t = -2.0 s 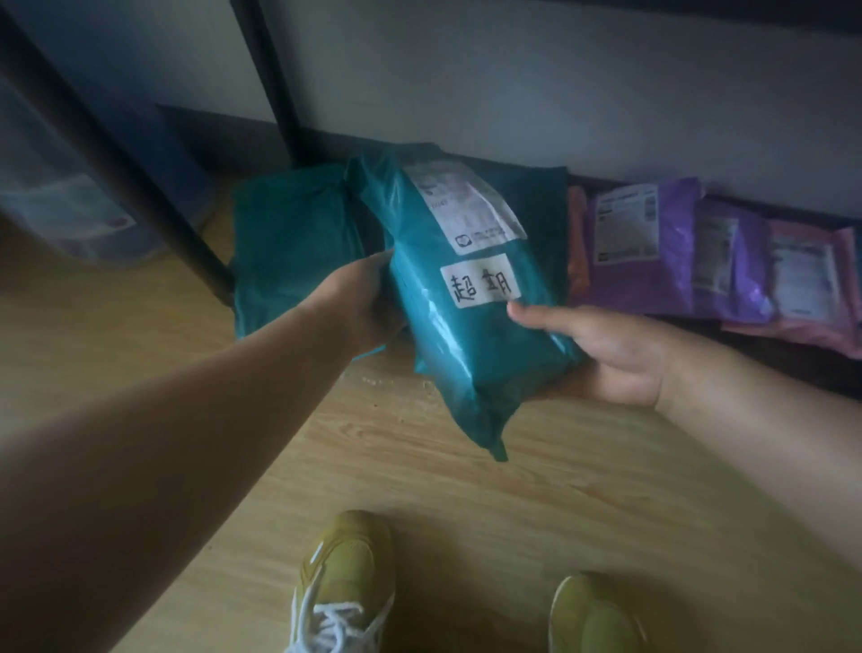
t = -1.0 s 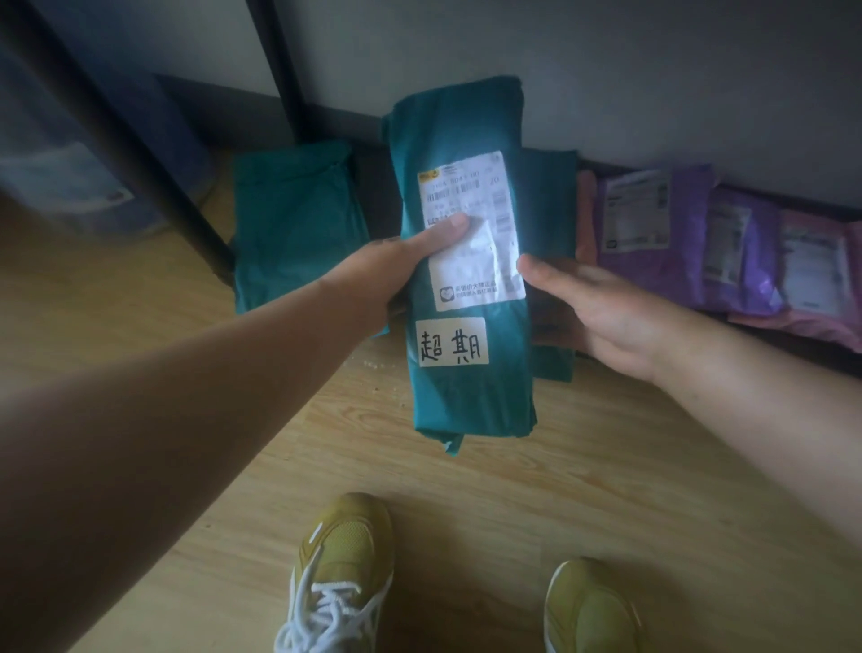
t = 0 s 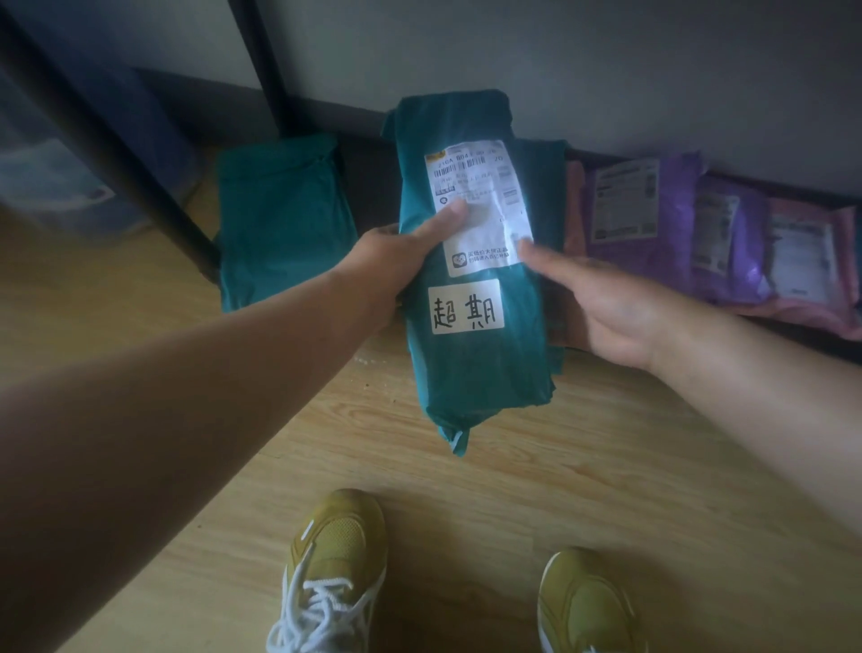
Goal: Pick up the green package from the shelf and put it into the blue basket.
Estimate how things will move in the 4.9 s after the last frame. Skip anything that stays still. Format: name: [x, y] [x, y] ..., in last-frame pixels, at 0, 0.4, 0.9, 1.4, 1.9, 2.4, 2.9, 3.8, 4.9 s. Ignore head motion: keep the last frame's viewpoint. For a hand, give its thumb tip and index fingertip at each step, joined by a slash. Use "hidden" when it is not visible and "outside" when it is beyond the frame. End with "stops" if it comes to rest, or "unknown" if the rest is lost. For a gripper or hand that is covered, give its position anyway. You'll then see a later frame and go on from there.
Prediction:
narrow green package: [471, 263] [512, 246] [525, 229] [489, 206] stops
wide flat green package: [280, 225] [280, 225] [280, 225] [280, 225] [285, 239] [338, 252] [320, 230] [373, 240] [413, 207]
left hand: [474, 208]/[457, 237] [490, 221]/[479, 235] [456, 279]/[460, 256] [289, 262]/[296, 236] [279, 297]/[266, 294] [349, 296]/[336, 332] [319, 156]/[362, 223] [348, 227]/[369, 242] [371, 313]/[413, 292]
right hand: [507, 254]/[495, 256] [512, 258]/[533, 248] [533, 240]/[549, 243] [452, 208]/[444, 187] [362, 291]/[384, 268] [422, 262]/[430, 238] [447, 286]/[385, 282] [443, 241]/[438, 226] [493, 196]/[476, 187]

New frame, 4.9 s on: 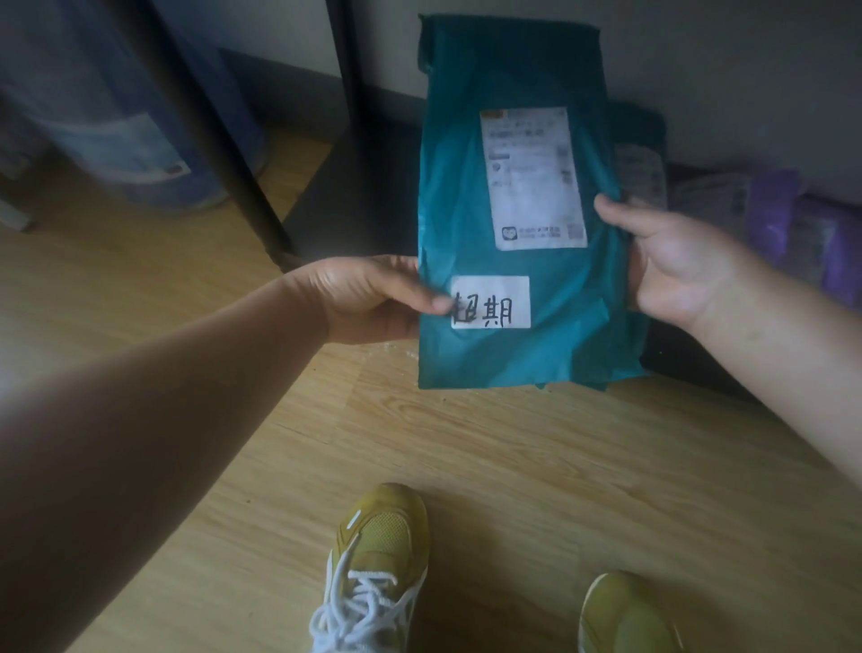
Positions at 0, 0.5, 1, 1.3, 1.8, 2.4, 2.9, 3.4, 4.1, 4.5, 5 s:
narrow green package: [641, 182] [641, 182] [649, 231] [660, 232] [757, 250] outside outside outside hidden hidden hidden
wide flat green package: [523, 209] [489, 280] [502, 294] [502, 289] [524, 264] [786, 360] outside outside hidden hidden hidden
left hand: [459, 313]/[501, 296] [472, 262]/[466, 261] [479, 284]/[477, 278] [483, 282]/[479, 276] [505, 247]/[494, 244] [757, 304]/[768, 306] outside outside unknown
right hand: [587, 203]/[565, 192] [659, 210]/[660, 215] [622, 219]/[619, 222] [623, 203]/[622, 221] [683, 206]/[688, 213] outside outside outside unknown

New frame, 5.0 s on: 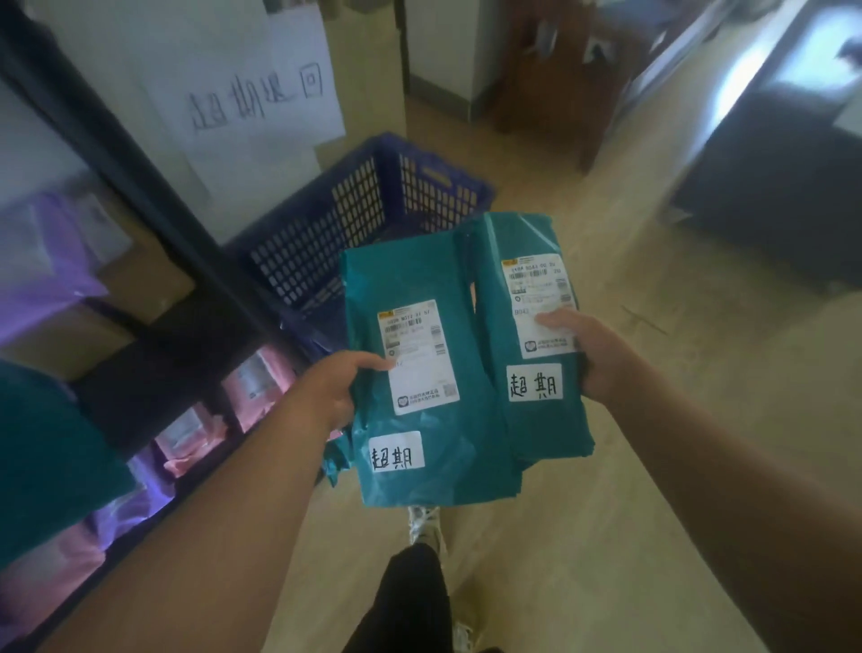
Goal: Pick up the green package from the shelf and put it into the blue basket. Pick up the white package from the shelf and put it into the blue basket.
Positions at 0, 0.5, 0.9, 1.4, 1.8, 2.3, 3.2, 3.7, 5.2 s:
narrow green package: [531, 337] [474, 216] [443, 184] [422, 194] [419, 221] [416, 242] [417, 240] [415, 206] hidden
wide flat green package: [423, 368] [389, 261] [376, 239] [388, 248] [390, 263] [387, 280] [388, 260] [391, 232] hidden
left hand: [394, 373]/[400, 362] [365, 257]/[370, 248] [357, 235]/[358, 233] [371, 244]/[371, 251] [375, 274]/[376, 270] [383, 296]/[382, 295] [391, 261]/[380, 271] [385, 244]/[368, 250] outside
right hand: [534, 327]/[521, 318] [469, 183]/[466, 196] [422, 153]/[430, 168] [398, 177]/[410, 186] [410, 214]/[412, 217] [420, 232]/[419, 237] [423, 235]/[428, 226] [417, 218]/[417, 213] outside/[76, 649]

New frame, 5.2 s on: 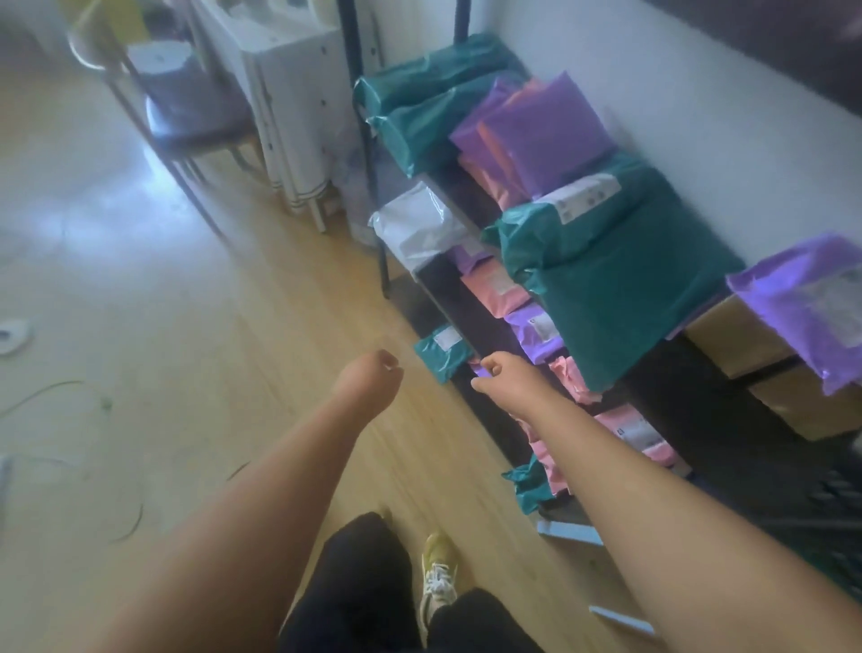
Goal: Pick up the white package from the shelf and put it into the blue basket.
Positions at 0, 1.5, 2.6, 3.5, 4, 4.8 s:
white package: [419, 224] [419, 224] [429, 212] [373, 271] [335, 233] [310, 141]
left hand: [396, 366]/[394, 361] [339, 210]/[346, 210] [375, 217]/[379, 224] [358, 248]/[361, 250] [334, 216]/[334, 224] [275, 119]/[291, 159]
right hand: [477, 378]/[483, 361] [391, 243]/[408, 247] [409, 233]/[426, 253] [401, 303]/[412, 300] [310, 259]/[353, 252] [327, 197]/[326, 183]

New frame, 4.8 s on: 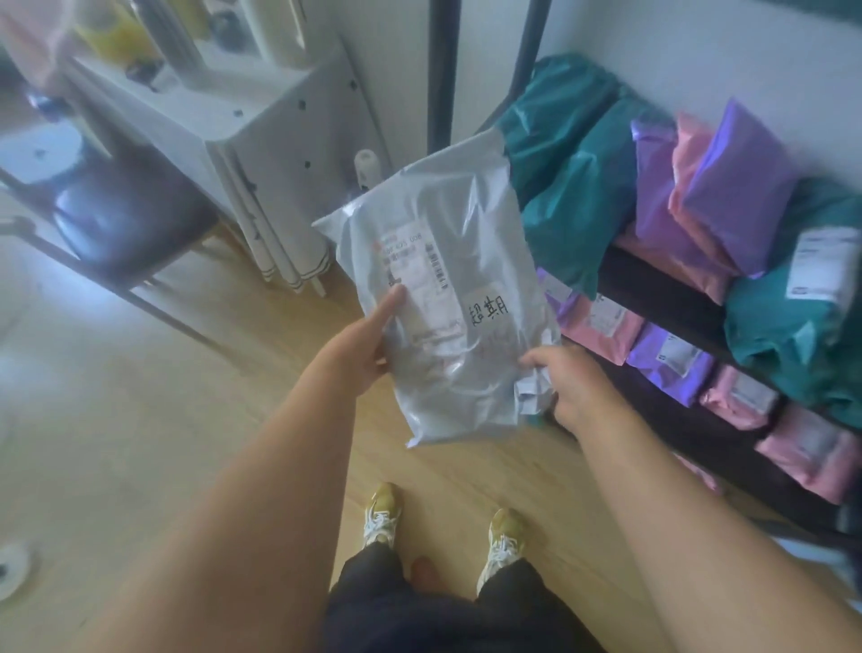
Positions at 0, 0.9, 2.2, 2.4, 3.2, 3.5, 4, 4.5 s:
white package: [447, 289] [486, 317] [697, 304] [752, 344] outside outside outside outside
left hand: [412, 288]/[412, 312] [411, 223]/[430, 268] [627, 288]/[625, 281] [687, 320]/[678, 302] outside outside outside outside
right hand: [519, 368]/[511, 351] [580, 253]/[573, 254] [740, 409]/[769, 385] [767, 469]/[785, 444] outside outside outside outside

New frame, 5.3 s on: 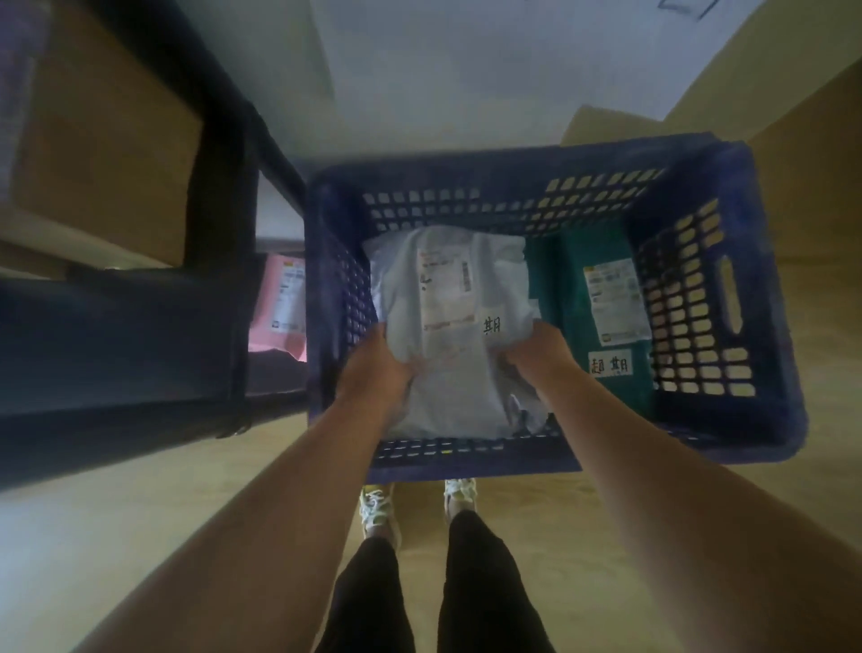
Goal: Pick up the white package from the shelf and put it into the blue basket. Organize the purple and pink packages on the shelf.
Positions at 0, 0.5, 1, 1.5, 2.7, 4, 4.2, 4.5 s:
left hand: [421, 359]/[392, 327] [414, 402]/[444, 353] [398, 402]/[413, 361] [372, 443]/[388, 395] outside outside outside outside
right hand: [514, 352]/[515, 341] [492, 358]/[497, 291] [496, 365]/[491, 326] [475, 406]/[477, 344] outside outside outside outside

